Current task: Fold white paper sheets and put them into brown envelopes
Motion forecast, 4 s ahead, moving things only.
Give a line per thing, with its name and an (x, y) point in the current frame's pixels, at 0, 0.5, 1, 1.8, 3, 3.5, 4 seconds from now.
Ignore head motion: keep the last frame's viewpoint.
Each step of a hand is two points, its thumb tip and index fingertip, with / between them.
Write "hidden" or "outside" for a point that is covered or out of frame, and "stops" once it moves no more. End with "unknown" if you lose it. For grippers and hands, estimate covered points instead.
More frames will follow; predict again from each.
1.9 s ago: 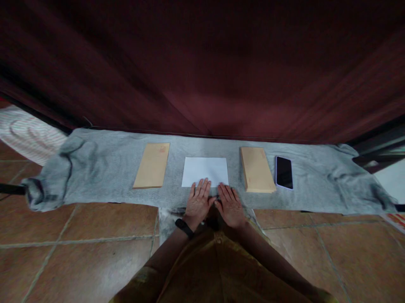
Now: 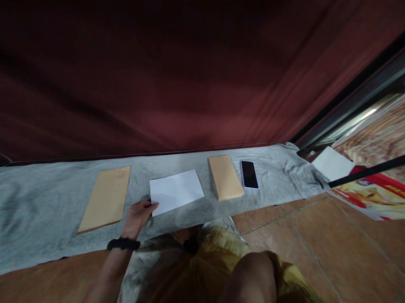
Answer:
white paper sheet: (176, 192) (177, 195) (174, 197) (178, 201) stops
left hand: (158, 204)/(154, 208) (164, 211)/(160, 210) (164, 220)/(160, 217) unknown

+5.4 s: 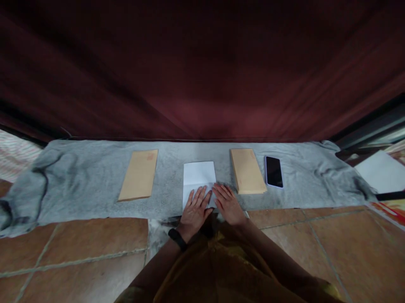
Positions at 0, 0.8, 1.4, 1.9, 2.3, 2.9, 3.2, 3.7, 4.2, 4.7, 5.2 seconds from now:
white paper sheet: (200, 184) (200, 184) (199, 184) (200, 184) (200, 185) (201, 183) (200, 182) (200, 183) (201, 182) (200, 175) (201, 178)
left hand: (211, 209)/(212, 193) (202, 210)/(205, 196) (193, 214)/(195, 199) (186, 184)/(180, 178) (186, 186)/(181, 177) (187, 182)/(187, 181) (188, 180)/(186, 178) (181, 190)/(189, 183) (183, 196)/(192, 188) (189, 183)/(188, 183) (190, 186)/(186, 176)
right hand: (216, 201)/(211, 190) (214, 192)/(211, 181) (213, 192)/(210, 181) (222, 201)/(215, 190) (221, 207)/(215, 194) (223, 203)/(213, 189) (223, 199)/(211, 188) (223, 197)/(212, 185) (222, 195)/(212, 187) (216, 182)/(215, 181) (217, 183)/(218, 175)

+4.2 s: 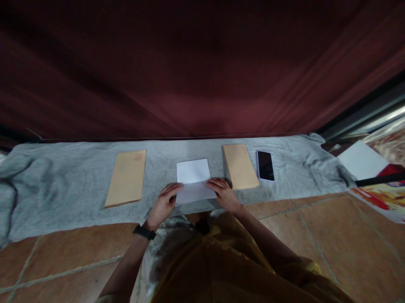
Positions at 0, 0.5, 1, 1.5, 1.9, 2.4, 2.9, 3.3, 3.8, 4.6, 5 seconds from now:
left hand: (176, 197)/(184, 188) (181, 183)/(181, 183) (182, 185)/(178, 176) (182, 191)/(177, 182) (182, 191)/(177, 182) (182, 191)/(179, 183) (182, 192)/(181, 185) (191, 192)/(193, 181) (205, 204)/(206, 188) (203, 208)/(204, 191) (199, 210)/(197, 193)
right hand: (216, 193)/(205, 185) (210, 180)/(208, 179) (211, 181)/(211, 172) (211, 186)/(211, 177) (211, 187)/(210, 178) (210, 188)/(209, 179) (210, 189)/(210, 180) (210, 189)/(209, 180) (209, 189)/(209, 180) (198, 203)/(195, 189) (198, 208)/(198, 191)

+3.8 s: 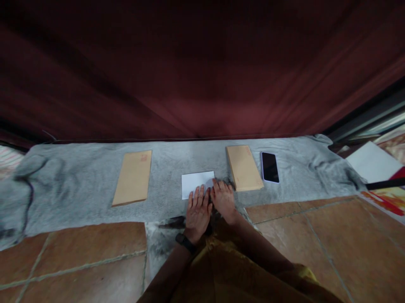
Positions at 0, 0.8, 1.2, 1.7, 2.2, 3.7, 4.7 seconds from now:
left hand: (208, 204)/(209, 189) (206, 208)/(207, 192) (203, 210)/(200, 193) (201, 213)/(194, 196) (202, 213)/(198, 196) (202, 213)/(193, 196) (201, 214)/(193, 198)
right hand: (213, 189)/(213, 181) (202, 204)/(199, 189) (202, 208)/(201, 191) (205, 209)/(205, 192) (213, 208)/(213, 191) (214, 210)/(211, 195) (216, 208)/(213, 195)

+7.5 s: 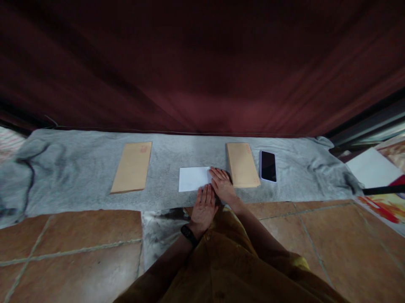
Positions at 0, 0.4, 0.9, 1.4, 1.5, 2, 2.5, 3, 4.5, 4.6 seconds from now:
left hand: (218, 206)/(214, 188) (216, 205)/(211, 189) (206, 205)/(201, 190) (195, 203)/(191, 189) (198, 200)/(197, 187) (201, 188)/(206, 180) (204, 182)/(207, 175) (186, 178)/(184, 182) (192, 189)/(191, 179) (201, 195)/(199, 182)
right hand: (213, 180)/(208, 171) (213, 181)/(208, 171) (213, 181)/(208, 171) (213, 181)/(208, 172) (213, 181)/(208, 171) (212, 179)/(208, 171) (218, 173)/(214, 167) (212, 179)/(209, 177) (212, 185)/(208, 174) (211, 185)/(207, 174)

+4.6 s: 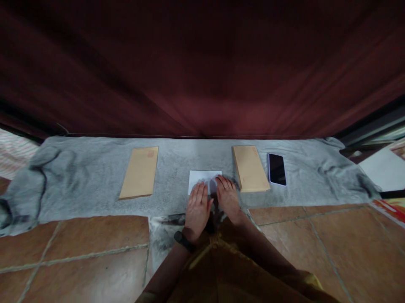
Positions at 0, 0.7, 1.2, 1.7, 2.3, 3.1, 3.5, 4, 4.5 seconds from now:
left hand: (209, 200)/(206, 186) (208, 208)/(200, 192) (201, 210)/(200, 193) (204, 209)/(195, 193) (208, 192)/(199, 177) (205, 196)/(196, 181) (198, 203)/(196, 190) (200, 205)/(196, 190) (203, 211)/(195, 197)
right hand: (219, 189)/(215, 178) (218, 189)/(214, 179) (203, 207)/(202, 193) (215, 209)/(214, 193) (217, 209)/(215, 194) (217, 209)/(215, 194) (220, 193)/(220, 180) (215, 187)/(213, 176) (192, 197)/(188, 192)

